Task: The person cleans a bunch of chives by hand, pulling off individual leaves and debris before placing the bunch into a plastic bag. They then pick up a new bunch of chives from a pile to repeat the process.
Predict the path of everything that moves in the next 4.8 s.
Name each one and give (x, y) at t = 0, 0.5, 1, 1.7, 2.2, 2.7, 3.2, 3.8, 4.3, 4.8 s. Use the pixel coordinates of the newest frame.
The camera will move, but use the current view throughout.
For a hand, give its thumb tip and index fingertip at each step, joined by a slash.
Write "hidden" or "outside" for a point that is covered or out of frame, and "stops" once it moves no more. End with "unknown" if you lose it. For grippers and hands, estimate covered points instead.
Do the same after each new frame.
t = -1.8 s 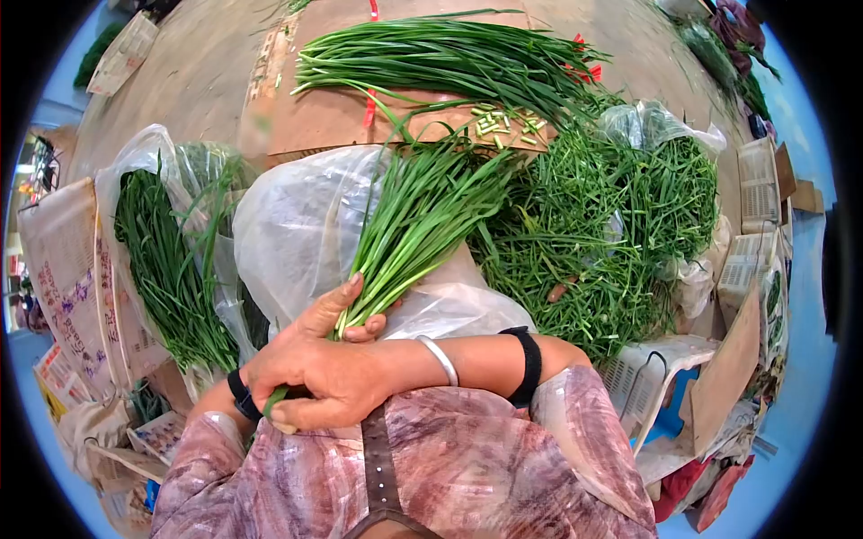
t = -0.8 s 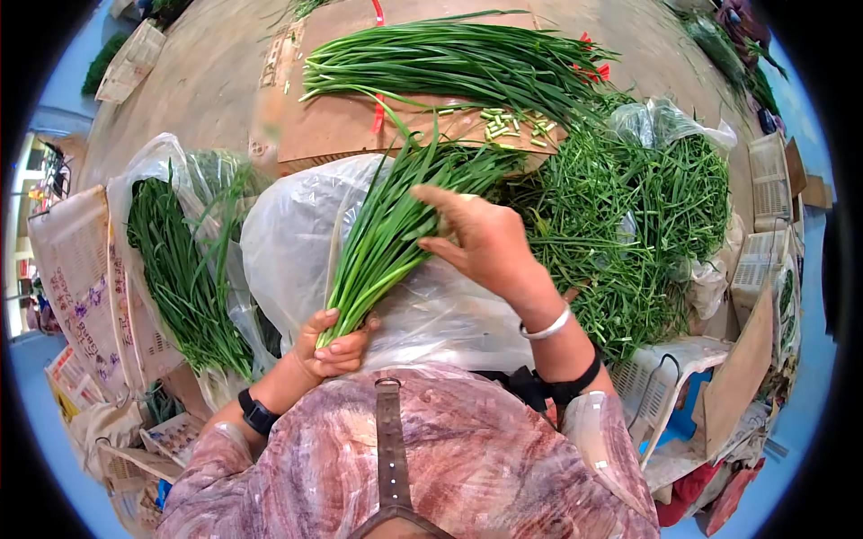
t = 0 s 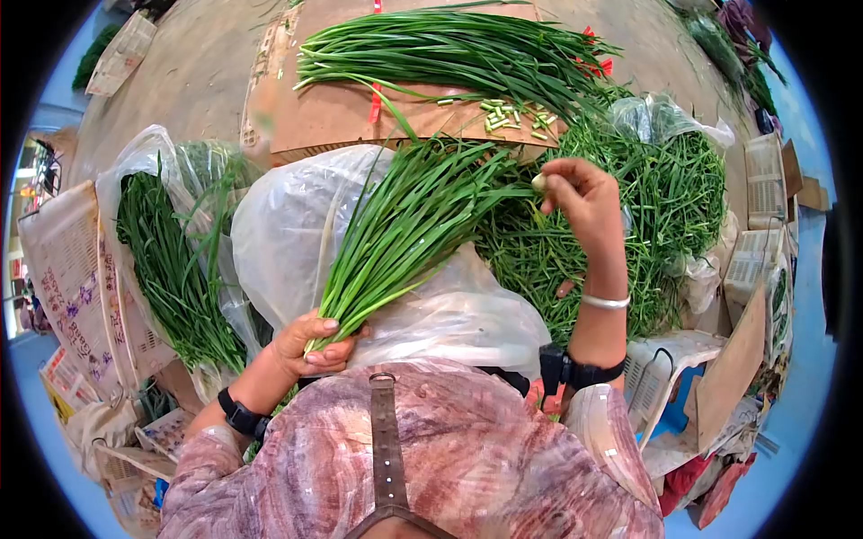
bunch of green chives: (402, 226) (396, 236) (383, 239) (401, 238) (397, 243) (403, 244) (393, 234) (388, 241) (402, 238) (404, 237)
single chive leaf: hidden hidden (441, 266) (310, 410) hidden hidden hidden hidden hidden hidden
left hand: (332, 318)/(365, 329) (328, 323)/(364, 330) (341, 311)/(369, 318) (378, 311)/(387, 312) (363, 312)/(381, 315) (305, 313)/(299, 286) (311, 335)/(313, 296) stops
right hand: (548, 179)/(543, 168) (465, 201)/(471, 212) (509, 218)/(499, 225) (345, 508)/(355, 492) (668, 227)/(667, 217) (449, 325)/(435, 299) (523, 244)/(518, 230) (468, 207)/(474, 204) (594, 233)/(602, 207) (495, 227)/(494, 221)

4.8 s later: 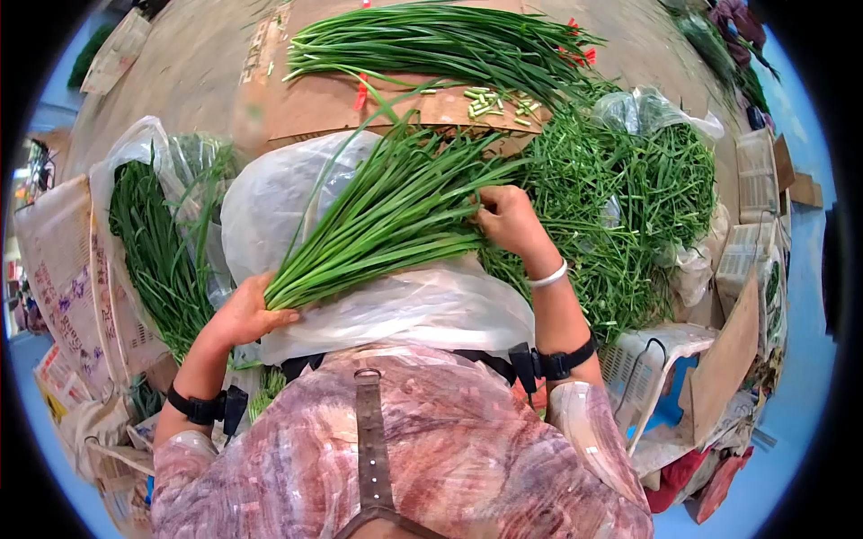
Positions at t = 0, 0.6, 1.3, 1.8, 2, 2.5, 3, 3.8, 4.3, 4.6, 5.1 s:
bunch of green chives: (388, 220) (385, 220) (385, 243) (373, 246) (356, 250) (349, 227) (355, 188) (469, 62) (477, 60) (483, 56) (483, 56)
left hand: (297, 315)/(297, 284) (298, 311)/(300, 278) (239, 239)/(249, 212) (239, 245)/(248, 218) (239, 249)/(246, 225) (232, 242)/(241, 217) (258, 222)/(256, 197) (434, 161)/(422, 145) (445, 139)/(425, 111) (439, 134)/(415, 106) (565, 187)/(581, 139)
right hand: (478, 210)/(478, 204) (469, 215)/(474, 207) (591, 238)/(602, 238) (515, 204)/(515, 181) (418, 228)/(411, 213) (517, 125)/(525, 102) (313, 244)/(293, 187) (476, 107)/(432, 105) (461, 121)/(440, 113) (453, 122)/(441, 119) (463, 120)/(441, 111)

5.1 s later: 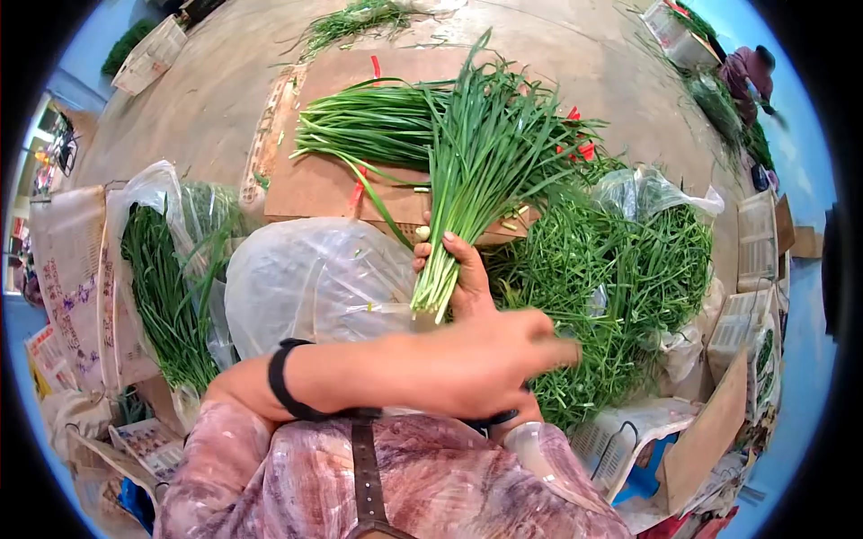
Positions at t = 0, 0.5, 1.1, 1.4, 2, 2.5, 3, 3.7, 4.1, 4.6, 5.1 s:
bunch of green chives: (475, 162) (454, 153) (425, 163) (427, 162) (436, 180) (428, 173) (438, 171) (431, 181) (432, 188) (371, 76) (439, 70)
single chive leaf: hidden hidden hidden hidden hidden hidden (307, 256) (672, 143) hidden hidden hidden
left hand: (513, 334)/(538, 289) (377, 252)/(414, 260) (421, 255)/(449, 265) (430, 277)/(446, 282) (442, 272)/(451, 274) (421, 254)/(445, 265) (404, 250)/(424, 259) (399, 245)/(443, 264) (414, 294)/(440, 309) (371, 104)/(376, 54) (451, 100)/(439, 62)
right hand: (447, 230)/(430, 216) (440, 226)/(400, 191) (437, 226)/(394, 223) (444, 214)/(389, 219) (460, 240)/(469, 236) (436, 242)/(447, 243) (384, 278)/(391, 266) (611, 262)/(598, 246) (445, 222)/(405, 213) (347, 146)/(353, 102) (398, 134)/(397, 104)

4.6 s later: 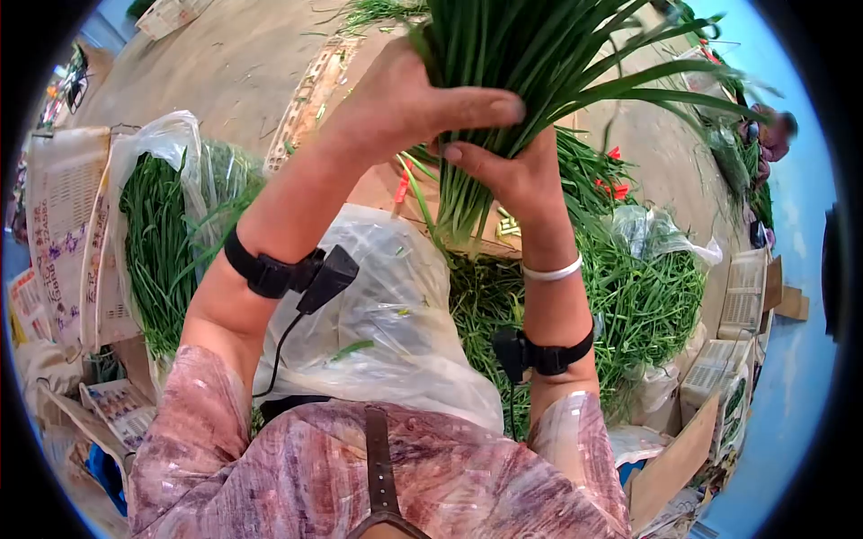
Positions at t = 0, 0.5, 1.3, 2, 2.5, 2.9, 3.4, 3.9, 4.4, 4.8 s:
bunch of green chives: (492, 88) (523, 86) (575, 290) (502, 333) (436, 79) (421, 89) (412, 77) (413, 97) (418, 112) (358, 129)
left hand: (505, 122)/(495, 64) (543, 129)/(529, 83) (490, 281)/(506, 238) (392, 298)/(398, 284) (337, 99)/(334, 67) (355, 117)/(359, 115) (339, 123)/(339, 114) (358, 81)/(350, 53) (403, 112)/(404, 82) (300, 151)/(298, 102)
right hand: (446, 151)/(456, 104) (461, 140)/(469, 110) (571, 280)/(573, 248) (406, 329)/(436, 236) (467, 95)/(464, 80) (448, 104)/(446, 88) (438, 91)/(437, 74) (425, 114)/(422, 87) (415, 125)/(407, 72) (415, 127)/(414, 80)

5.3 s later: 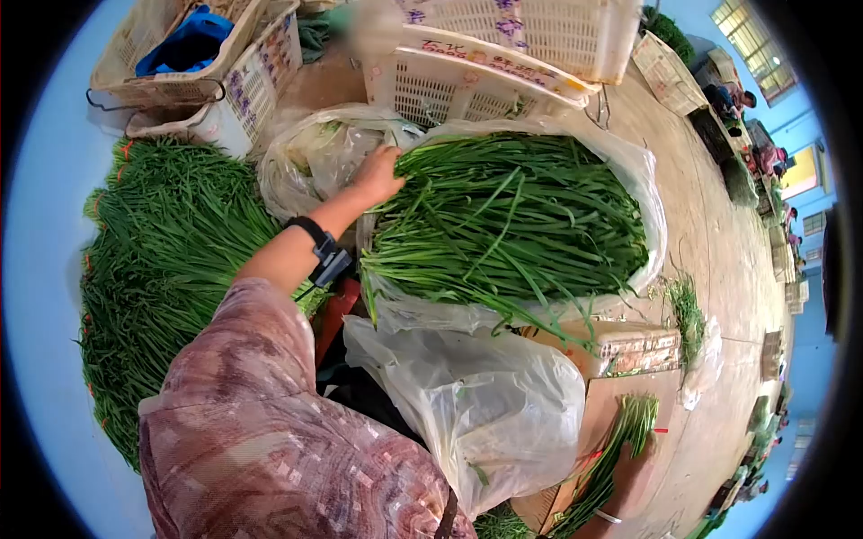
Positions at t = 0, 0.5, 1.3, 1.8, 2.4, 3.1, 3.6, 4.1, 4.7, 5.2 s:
bunch of green chives: (492, 155) (492, 155) (492, 155) (492, 155) (492, 155) (491, 156) (493, 153) (483, 157) (482, 155) (473, 139)
left hand: (402, 174)/(398, 149) (403, 174)/(418, 144) (408, 171)/(428, 151) (404, 175)/(429, 152) (409, 171)/(434, 148) (404, 173)/(430, 141) (408, 174)/(427, 137) (408, 182)/(422, 147) (414, 176)/(416, 143) (424, 152)/(428, 146)
right hand: (631, 443)/(654, 430) (617, 413)/(634, 394) (603, 403)/(617, 386) (596, 401)/(610, 383) (594, 406)/(606, 388) (594, 403)/(605, 386) (601, 414)/(612, 397) (600, 407)/(608, 391) (595, 394)/(604, 377) (598, 404)/(608, 387)

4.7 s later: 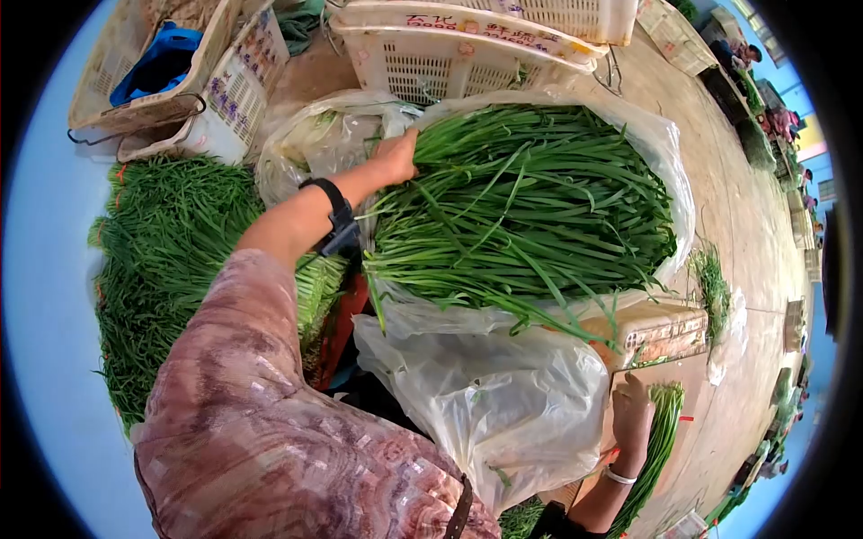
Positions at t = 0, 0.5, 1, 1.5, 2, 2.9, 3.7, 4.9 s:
bunch of green chives: (485, 135) (472, 118) (489, 162) (510, 139) (532, 139) (457, 167) (593, 187) (603, 519)
left hand: (413, 164)/(412, 128) (419, 139)/(423, 131) (458, 191)/(466, 167) (455, 154)/(462, 131) (423, 123)/(446, 103) (506, 153)/(460, 176) (531, 214)/(548, 120) (607, 525)/outside
right hand: (618, 392)/(628, 373) (621, 402)/(631, 384) (616, 399)/(614, 394) (615, 438)/(625, 433) (623, 432)/(639, 417) (449, 177)/(465, 107) (574, 190)/(600, 169) outside

